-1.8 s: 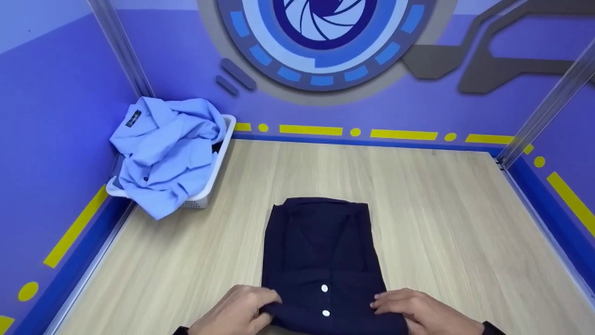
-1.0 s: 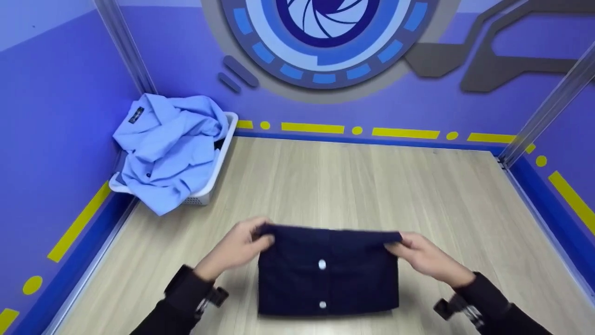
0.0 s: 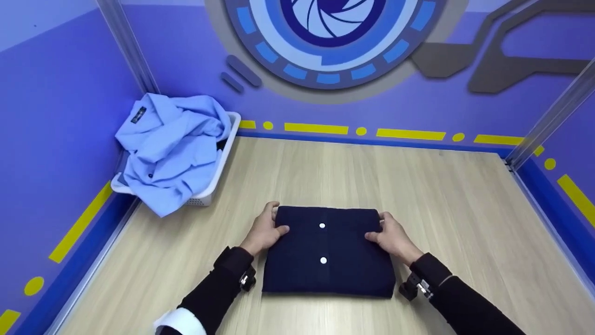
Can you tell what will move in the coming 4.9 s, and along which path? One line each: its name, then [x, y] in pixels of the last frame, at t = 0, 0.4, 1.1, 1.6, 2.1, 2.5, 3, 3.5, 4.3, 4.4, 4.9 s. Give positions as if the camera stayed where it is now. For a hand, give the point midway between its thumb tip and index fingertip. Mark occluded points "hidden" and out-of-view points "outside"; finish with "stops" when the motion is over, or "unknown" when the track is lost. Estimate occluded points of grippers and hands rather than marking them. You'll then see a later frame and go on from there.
navy buttoned shirt: [328, 251] [328, 252] [328, 253] [331, 250] [335, 257] [339, 256] [341, 260] [338, 261] stops
left hand: [286, 217] [292, 223] [309, 238] [307, 248] [321, 278] [339, 289] [328, 249] [326, 260] [322, 276] [320, 273] [300, 234]
right hand: [373, 231] [377, 229] [343, 292] [355, 278] [364, 259] [365, 243] [347, 288] [355, 290] [368, 276] [369, 275] [380, 232]

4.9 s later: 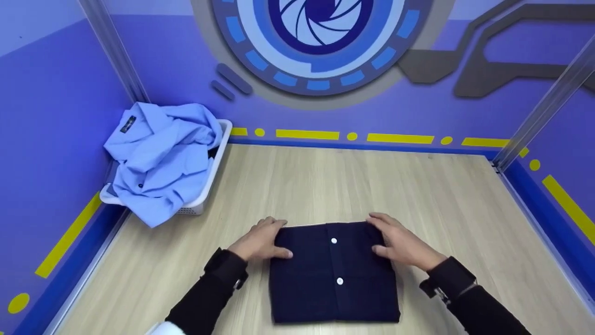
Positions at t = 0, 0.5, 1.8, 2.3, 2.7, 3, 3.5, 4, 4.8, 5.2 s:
navy buttoned shirt: [334, 271] [334, 272] [334, 280] [335, 276] [333, 246] [334, 213] [333, 226] [330, 256] [328, 263] [329, 262]
left hand: [293, 240] [297, 242] [301, 256] [297, 252] [298, 224] [297, 196] [292, 233] [289, 276] [292, 306] [284, 289]
right hand: [372, 236] [368, 244] [370, 255] [369, 249] [372, 219] [377, 197] [378, 237] [381, 286] [374, 306] [380, 282]

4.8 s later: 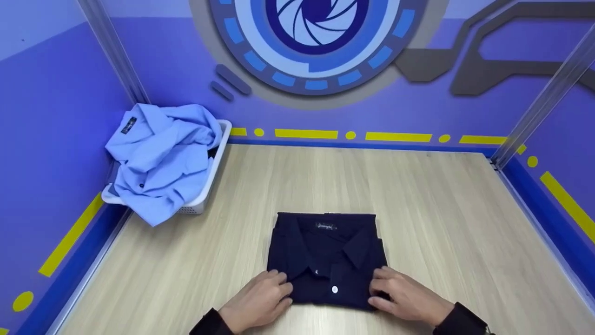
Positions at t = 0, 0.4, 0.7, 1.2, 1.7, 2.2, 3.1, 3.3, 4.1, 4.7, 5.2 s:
navy buttoned shirt: [327, 260] [328, 259] [328, 259] [328, 259] [333, 259] [347, 258] [365, 256] [370, 251] [401, 226] [424, 212] [435, 201]
left hand: [292, 303] [284, 286] [284, 260] [282, 250] [288, 257] [304, 254] [316, 250] [317, 250] [314, 255] stops
right hand: [373, 302] [379, 278] [381, 263] [377, 254] [379, 257] [380, 249] [359, 283] [365, 276] [397, 248] [419, 231] [434, 218]

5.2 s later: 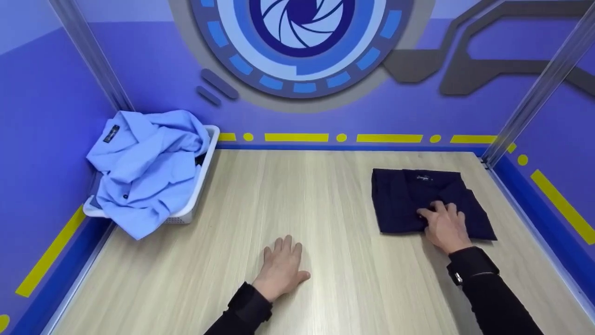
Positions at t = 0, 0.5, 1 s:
navy buttoned shirt: [428, 203] [435, 194] [441, 187]
right hand: [427, 220] [435, 212] [442, 206]

